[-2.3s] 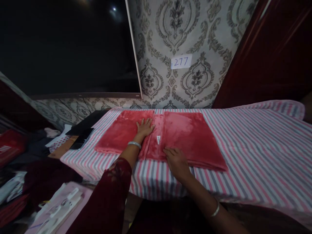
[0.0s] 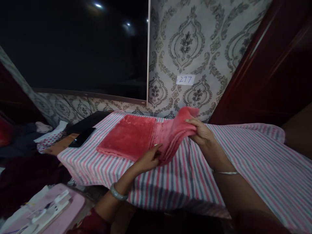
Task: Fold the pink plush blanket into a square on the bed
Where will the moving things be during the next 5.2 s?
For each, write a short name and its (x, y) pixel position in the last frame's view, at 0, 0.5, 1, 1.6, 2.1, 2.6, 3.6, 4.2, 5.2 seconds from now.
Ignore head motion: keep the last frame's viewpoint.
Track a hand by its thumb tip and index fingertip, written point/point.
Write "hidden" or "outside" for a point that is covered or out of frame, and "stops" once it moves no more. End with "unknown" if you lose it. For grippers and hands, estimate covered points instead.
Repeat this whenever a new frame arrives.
pink plush blanket: (151, 138) (132, 137) (133, 138) (133, 137) (165, 156) (166, 155) (172, 147) (175, 148) (169, 148)
left hand: (158, 161)/(163, 145) (132, 153)/(132, 153) (105, 140)/(105, 140) (118, 131)/(116, 130) (161, 185)/(153, 162) (130, 135)/(128, 135) (141, 154)/(137, 147) (145, 149)/(142, 147) (152, 121)/(150, 123)
right hand: (184, 122)/(187, 117) (113, 128)/(114, 124) unknown

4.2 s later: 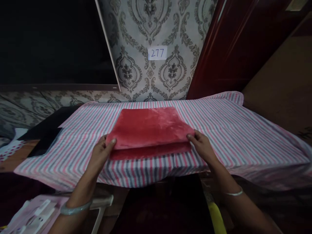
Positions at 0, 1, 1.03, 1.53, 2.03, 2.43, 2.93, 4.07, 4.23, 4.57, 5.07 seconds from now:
pink plush blanket: (150, 131) (149, 132) (149, 132) (150, 133) (150, 133) (150, 133) (148, 132) (150, 122) stops
left hand: (119, 139)/(118, 138) (128, 108)/(126, 111) (128, 108)/(126, 111) (121, 113)/(123, 115) (125, 111)/(125, 113) (124, 113)/(125, 113) (124, 124)/(122, 125) unknown
right hand: (186, 136)/(187, 139) (168, 109)/(171, 106) (168, 108)/(170, 106) (174, 111)/(173, 110) (171, 111)/(170, 106) (171, 112)/(171, 108) (175, 121)/(177, 121) (186, 133)/(184, 132) (182, 135)/(182, 131) (185, 133)/(185, 132) (183, 132)/(184, 135)

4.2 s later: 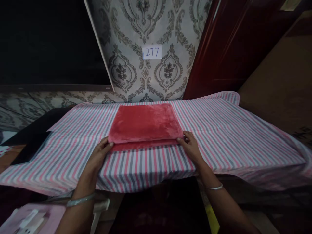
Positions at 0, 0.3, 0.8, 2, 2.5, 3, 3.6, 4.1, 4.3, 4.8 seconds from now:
left hand: (114, 139)/(115, 135) (113, 139)/(114, 139) (113, 137)/(115, 141) (125, 103)/(121, 103) (118, 109)/(119, 110) (118, 109)/(120, 110) (145, 116)/(142, 110) (136, 118)/(133, 113) (129, 124)/(128, 118) (150, 144)/(150, 132)
right hand: (178, 137)/(178, 133) (181, 136)/(181, 134) (179, 134)/(180, 137) (162, 107)/(164, 105) (168, 108)/(166, 106) (168, 107)/(167, 105) (148, 115)/(149, 109) (158, 115)/(160, 111) (167, 119)/(167, 114) (153, 138)/(151, 129)

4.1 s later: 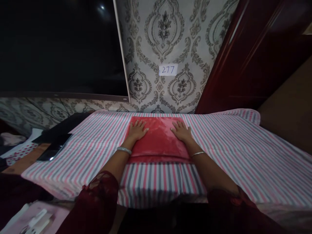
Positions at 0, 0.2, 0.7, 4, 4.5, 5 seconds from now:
left hand: (148, 129)/(146, 123) (142, 134)/(141, 128) (160, 157)/(161, 144) (128, 158)/(129, 144) (126, 149)/(125, 151) (176, 154)/(179, 139)
right hand: (170, 128)/(172, 123) (179, 133)/(179, 128) (164, 151)/(162, 142) (200, 146)/(197, 138) (194, 149)/(192, 148) (197, 158)/(195, 152)

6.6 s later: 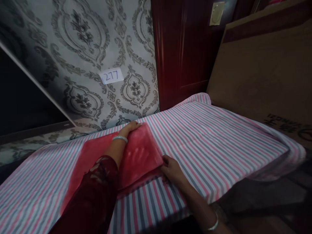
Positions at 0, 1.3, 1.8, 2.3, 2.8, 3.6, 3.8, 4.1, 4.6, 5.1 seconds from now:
left hand: (143, 124)/(139, 128) (155, 143)/(155, 135) (147, 137)/(146, 128) (147, 138)/(146, 130) (116, 159)/(116, 147) (106, 172)/(104, 158) (105, 172)/(104, 158) (128, 193)/(129, 171) (137, 203)/(136, 178) (138, 204)/(135, 179)
right hand: (158, 167)/(157, 162) (162, 165)/(159, 155) (158, 166)/(158, 165) (160, 164)/(161, 165) (131, 154)/(134, 137) (140, 159)/(143, 145) (140, 158)/(142, 145) (125, 156)/(118, 151) (117, 147)/(115, 140) (119, 140)/(119, 135)

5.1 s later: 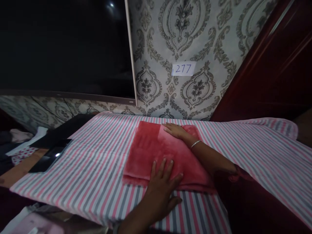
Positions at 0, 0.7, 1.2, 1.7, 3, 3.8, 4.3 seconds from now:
left hand: (177, 198)/(183, 174) (166, 201)/(167, 174) (166, 200)/(168, 174) (153, 188)/(154, 169) (155, 171)/(163, 157) (178, 135)/(180, 127) (195, 142)/(198, 132)
right hand: (163, 129)/(162, 124) (142, 138)/(138, 130) (144, 129)/(141, 125) (136, 160)/(127, 153) (174, 173)/(164, 155) (173, 172)/(165, 154) (173, 171)/(166, 153)

